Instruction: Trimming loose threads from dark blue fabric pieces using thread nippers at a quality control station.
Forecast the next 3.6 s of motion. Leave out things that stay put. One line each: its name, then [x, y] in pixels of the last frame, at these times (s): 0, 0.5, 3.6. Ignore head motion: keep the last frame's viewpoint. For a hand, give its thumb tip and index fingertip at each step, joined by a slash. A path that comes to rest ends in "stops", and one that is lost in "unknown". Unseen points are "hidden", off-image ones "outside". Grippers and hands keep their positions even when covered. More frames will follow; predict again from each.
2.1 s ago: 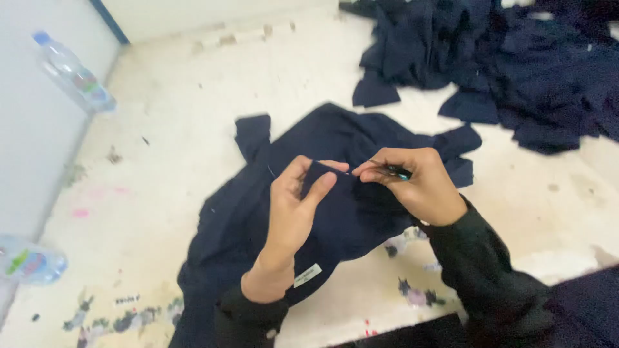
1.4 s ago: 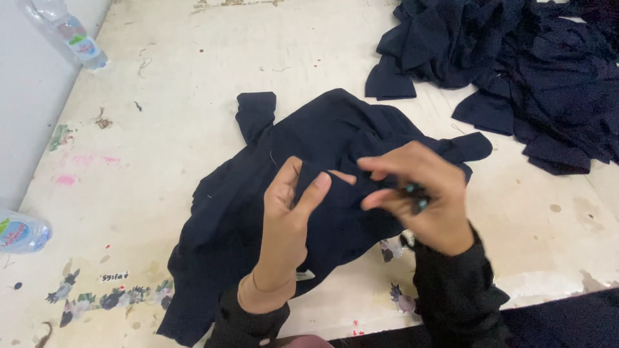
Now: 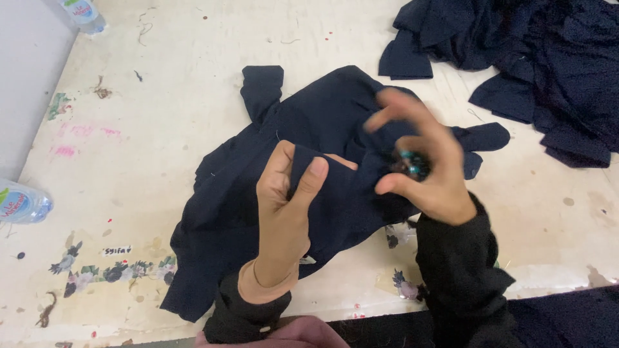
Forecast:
dark blue shirt: [319, 179] [321, 180] [355, 206]
black and teal thread nippers: [410, 162] [424, 166] hidden
left hand: [323, 159]/[324, 170] [374, 195]/[352, 158] [145, 184]/[99, 130]
right hand: [377, 188]/[384, 95] [378, 165]/[380, 165] [482, 97]/[477, 79]

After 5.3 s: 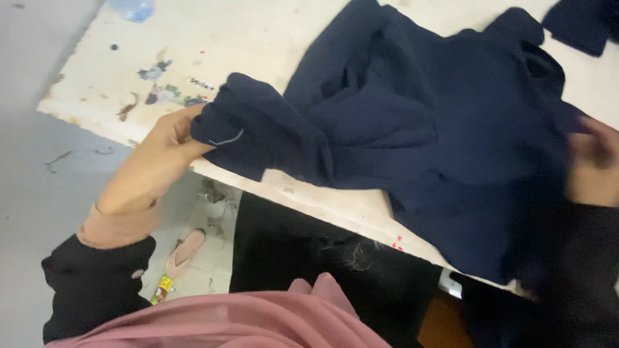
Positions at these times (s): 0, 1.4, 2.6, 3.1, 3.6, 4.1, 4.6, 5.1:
dark blue shirt: [426, 140] [425, 185] [484, 170] [465, 171] [490, 164] [448, 145] [433, 154] [498, 159]
black and teal thread nippers: hidden [459, 76] outside outside outside [601, 144] outside outside
left hand: [230, 133]/[247, 117] [280, 99]/[266, 65] [522, 57]/[462, 84] [502, 39]/outside [501, 17]/[440, 35] outside outside [507, 0]/[503, 0]
right hand: [577, 132]/[582, 122] [431, 73]/[437, 68] [602, 129]/[607, 127] [572, 128]/[576, 128] [589, 142]/[600, 132] [537, 151]/[539, 141] [562, 156]/[574, 153] [565, 118]/[560, 114]

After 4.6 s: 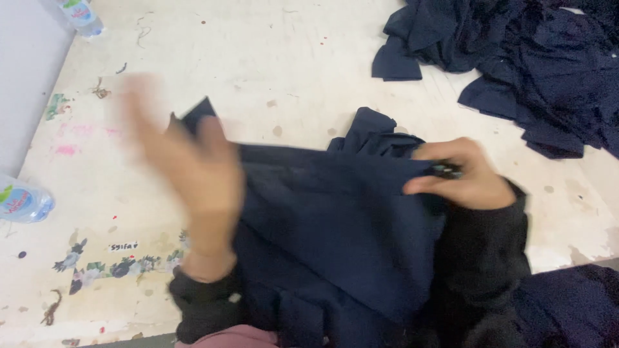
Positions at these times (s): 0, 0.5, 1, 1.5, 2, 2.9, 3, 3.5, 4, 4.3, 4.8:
dark blue shirt: [329, 227] [362, 219] [371, 224] [382, 219] [365, 222] [355, 224] [355, 223] [360, 221] [365, 227] [355, 227] [354, 229]
black and teal thread nippers: [445, 170] [429, 157] [407, 160] [418, 156] [453, 144] [403, 172] [401, 173] [421, 171] [437, 149] [413, 166] [390, 176]
left hand: [204, 114]/[138, 87] [299, 134]/[300, 131] [385, 194]/[369, 168] [372, 172]/[364, 164] [359, 165]/[357, 182] [339, 196]/[355, 184] [337, 198]/[357, 183] [348, 188]/[363, 183] [359, 192]/[361, 198] [349, 189]/[354, 191] [343, 190]/[352, 191]
right hand: [405, 191]/[413, 185] [389, 169]/[385, 168] [369, 165]/[368, 160] [377, 162]/[373, 154] [420, 148]/[394, 122] [384, 180]/[385, 152] [381, 176]/[380, 153] [388, 200]/[401, 151] [399, 146]/[394, 164] [399, 175]/[397, 151] [376, 178]/[371, 167]

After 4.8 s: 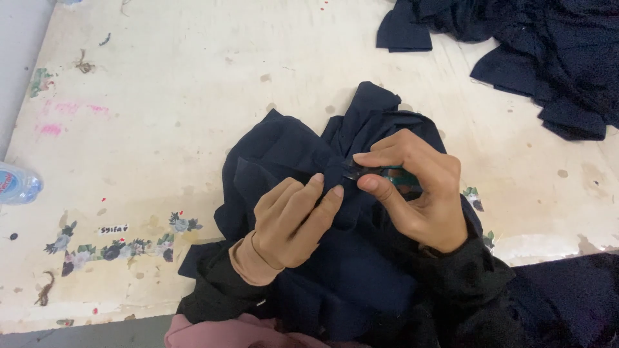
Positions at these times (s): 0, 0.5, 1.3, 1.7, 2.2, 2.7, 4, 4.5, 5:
dark blue shirt: [339, 230] [337, 232] [336, 227] [336, 218] [336, 214] [335, 208] [336, 134] [308, 211] [276, 225]
black and teal thread nippers: [379, 174] [386, 170] [416, 167] [438, 167] [407, 165] [413, 121] hidden hidden hidden
left hand: [329, 186]/[338, 188] [333, 191]/[338, 191] [323, 193]/[335, 186] [309, 145]/[294, 180] [283, 142]/[281, 175] [252, 142]/[242, 126] [143, 194]/[143, 207] [227, 273]/[225, 259] [188, 286]/[190, 285]
right hand: [362, 177]/[359, 162] [368, 178]/[373, 152] [368, 195]/[367, 117] [404, 169]/[400, 132] [365, 152]/[367, 170] [393, 123]/[375, 125] unknown

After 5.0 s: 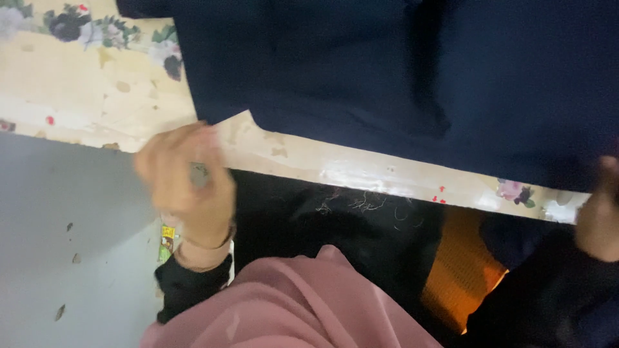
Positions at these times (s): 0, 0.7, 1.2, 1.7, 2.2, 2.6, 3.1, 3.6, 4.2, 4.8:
dark blue shirt: [387, 77] [414, 74] [440, 70] [494, 50] [449, 91] [443, 96] [430, 100] [415, 94] stops
black and teal thread nippers: hidden [446, 200] [448, 215] [385, 204] [405, 217] [413, 213] [399, 192] [366, 181] [374, 170] [394, 160]
left hand: [212, 135]/[212, 133] [371, 122]/[367, 83] [289, 167]/[293, 167] [249, 75]/[242, 45] [351, 162]/[338, 130] [360, 154]/[343, 167] [323, 171]/[330, 190] [324, 177]/[327, 193] [329, 183]/[330, 193] [318, 203]/[325, 215]

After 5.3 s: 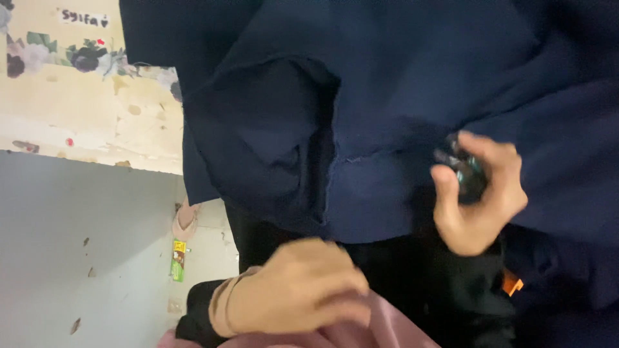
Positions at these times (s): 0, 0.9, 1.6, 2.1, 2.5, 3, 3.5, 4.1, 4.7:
dark blue shirt: [392, 111] [405, 113] [388, 111] [389, 109] [385, 107] [387, 110] [391, 108] [393, 111] [395, 112]
black and teal thread nippers: [460, 169] [413, 177] [419, 162] [351, 186] [375, 189] [390, 191] [401, 235] [402, 187] [403, 213]
left hand: [362, 308]/[357, 286] [346, 175]/[322, 167] [340, 189]/[319, 182] [308, 190]/[311, 207] [302, 179]/[305, 173] [337, 171]/[343, 174] [342, 175]/[360, 167] [337, 244]/[315, 207] [333, 199]/[344, 198]
right hand: [436, 166]/[461, 141] [381, 156]/[393, 140] [393, 140]/[397, 131] [345, 197]/[348, 174] [349, 194]/[361, 164] [353, 160]/[348, 168] [368, 195]/[360, 219] [376, 186]/[401, 167] [372, 180]/[358, 199]

